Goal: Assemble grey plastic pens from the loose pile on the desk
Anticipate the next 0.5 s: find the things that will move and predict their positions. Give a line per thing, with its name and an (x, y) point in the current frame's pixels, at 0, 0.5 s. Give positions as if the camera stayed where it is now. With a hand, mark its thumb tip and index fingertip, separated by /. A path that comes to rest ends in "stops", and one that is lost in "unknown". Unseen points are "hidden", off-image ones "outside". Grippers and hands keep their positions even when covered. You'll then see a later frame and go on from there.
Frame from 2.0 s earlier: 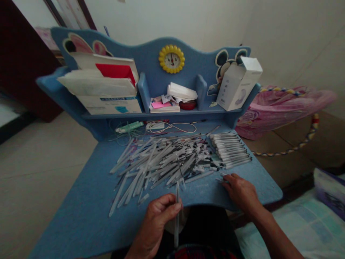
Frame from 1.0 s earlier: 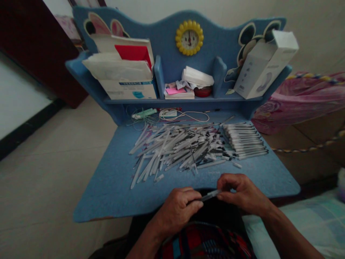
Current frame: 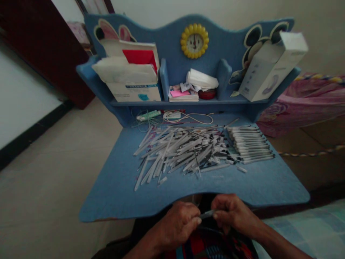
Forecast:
grey plastic pen: (201, 217) (199, 188)
translucent pen cap: (211, 213) (208, 173)
left hand: (200, 220)/(198, 229) (199, 187)/(201, 197)
right hand: (211, 214)/(214, 215) (203, 186)/(203, 189)

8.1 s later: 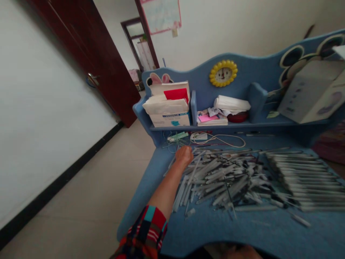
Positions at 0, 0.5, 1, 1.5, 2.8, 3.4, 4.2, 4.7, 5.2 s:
grey plastic pen barrel: hidden (190, 170) (197, 213) (203, 223) (212, 233) (217, 251) (222, 244) (229, 244) (227, 252)
thin black ink refill: (230, 199) (230, 199) (230, 199) (234, 202) (236, 223) hidden hidden hidden hidden
small black pen tip: hidden hidden hidden hidden hidden hidden (277, 192) (249, 221) (241, 225)
left hand: (192, 155)/(193, 156) (196, 164)/(195, 162) (202, 198)/(201, 195) (208, 210)/(208, 210) (220, 233)/(222, 236) (222, 249)/(223, 251) (227, 239)/(227, 242) (235, 244)/(235, 249) (234, 249)/(234, 254)

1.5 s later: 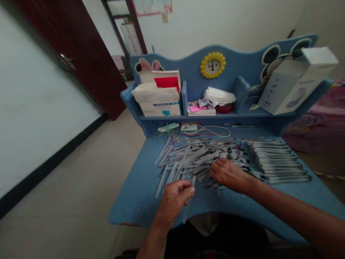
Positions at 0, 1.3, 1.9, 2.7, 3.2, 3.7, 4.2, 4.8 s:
grey plastic pen barrel: (189, 199) (197, 205) (201, 218) (205, 212) (211, 211) (208, 217) (204, 225) (203, 234)
thin black ink refill: (216, 180) (216, 187) hidden hidden hidden hidden hidden hidden
small black pen tip: hidden hidden hidden (252, 172) (227, 191) (221, 195) (218, 198) (221, 209)
left hand: (194, 188)/(194, 189) (204, 204)/(205, 207) (205, 216)/(205, 217) (210, 208)/(209, 211) (215, 210)/(215, 214) (215, 213)/(214, 218) (213, 216)/(211, 218) (213, 228)/(211, 228)
right hand: (216, 174)/(216, 176) (217, 182)/(216, 185) (223, 210)/(218, 202) (261, 177)/(259, 179) (231, 192)/(226, 191) (223, 196)/(220, 195) (220, 197)/(218, 196) (221, 212)/(220, 211)

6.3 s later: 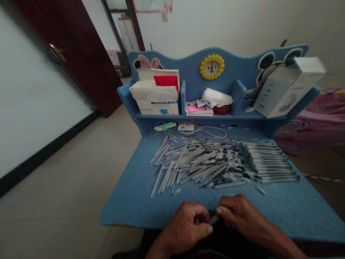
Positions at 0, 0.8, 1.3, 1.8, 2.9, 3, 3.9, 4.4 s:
grey plastic pen barrel: (204, 227) (201, 229) (207, 221) (196, 201) (197, 189) (197, 191) (191, 193) (193, 198)
translucent pen cap: (261, 190) (261, 190) (261, 190) (264, 188) (214, 209) (214, 209) (205, 209) (199, 223)
left hand: (209, 232)/(210, 231) (209, 232)/(209, 232) (208, 219)/(208, 224) (194, 185)/(194, 188) (192, 179)/(192, 178) (193, 180)/(193, 180) (188, 186)/(188, 185) (194, 180)/(194, 184)
right hand: (218, 212)/(223, 224) (217, 214)/(223, 227) (219, 201)/(223, 215) (262, 189)/(261, 189) (211, 214)/(215, 215) (210, 212)/(214, 214) (202, 212)/(207, 218) (217, 199)/(205, 189)

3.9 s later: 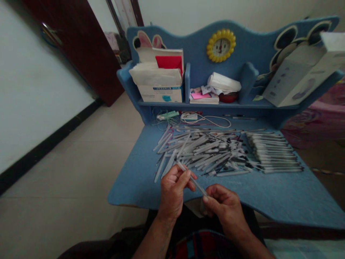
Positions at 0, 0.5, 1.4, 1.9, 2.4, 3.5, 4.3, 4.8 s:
grey plastic pen barrel: (192, 179) (194, 184) (245, 119) stops
translucent pen cap: (205, 194) (201, 205) hidden hidden hidden hidden hidden hidden
grey plastic pen barrel: hidden hidden hidden hidden (171, 175) (175, 171) (193, 187) (194, 189)
left hand: (190, 172)/(189, 172) (196, 167)/(195, 171) (193, 175)/(194, 181) (190, 184)/(190, 189) (173, 176)/(173, 176) (179, 164)/(177, 163) (199, 180)/(197, 179) (198, 183)/(197, 183)
right hand: (203, 197)/(207, 202) (218, 185)/(206, 176) (254, 122)/(254, 122) (246, 113)/(248, 115) unknown

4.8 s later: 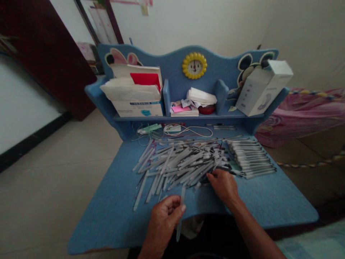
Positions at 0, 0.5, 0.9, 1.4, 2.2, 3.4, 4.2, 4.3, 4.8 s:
grey plastic pen barrel: (181, 214) (182, 215) (184, 214) (191, 214) (190, 217) (188, 200) (184, 205) (184, 206) (185, 208)
thin black ink refill: (207, 181) (210, 178) (210, 180) (211, 181) (211, 180) (191, 175) (215, 170) (214, 171) (209, 177)
left hand: (185, 205)/(184, 205) (186, 207)/(185, 206) (189, 208)/(189, 206) (194, 214)/(196, 215) (194, 217)/(196, 218) (191, 201)/(195, 202) (189, 205)/(189, 210) (190, 207)/(190, 212) (190, 209)/(191, 213)
right hand: (209, 173)/(210, 179) (213, 171)/(214, 177) (215, 173)/(218, 177) (213, 178)/(215, 183) (213, 174)/(215, 179) (188, 187)/(191, 190) (215, 172)/(216, 175) (214, 173)/(215, 178) (209, 177)/(210, 183)

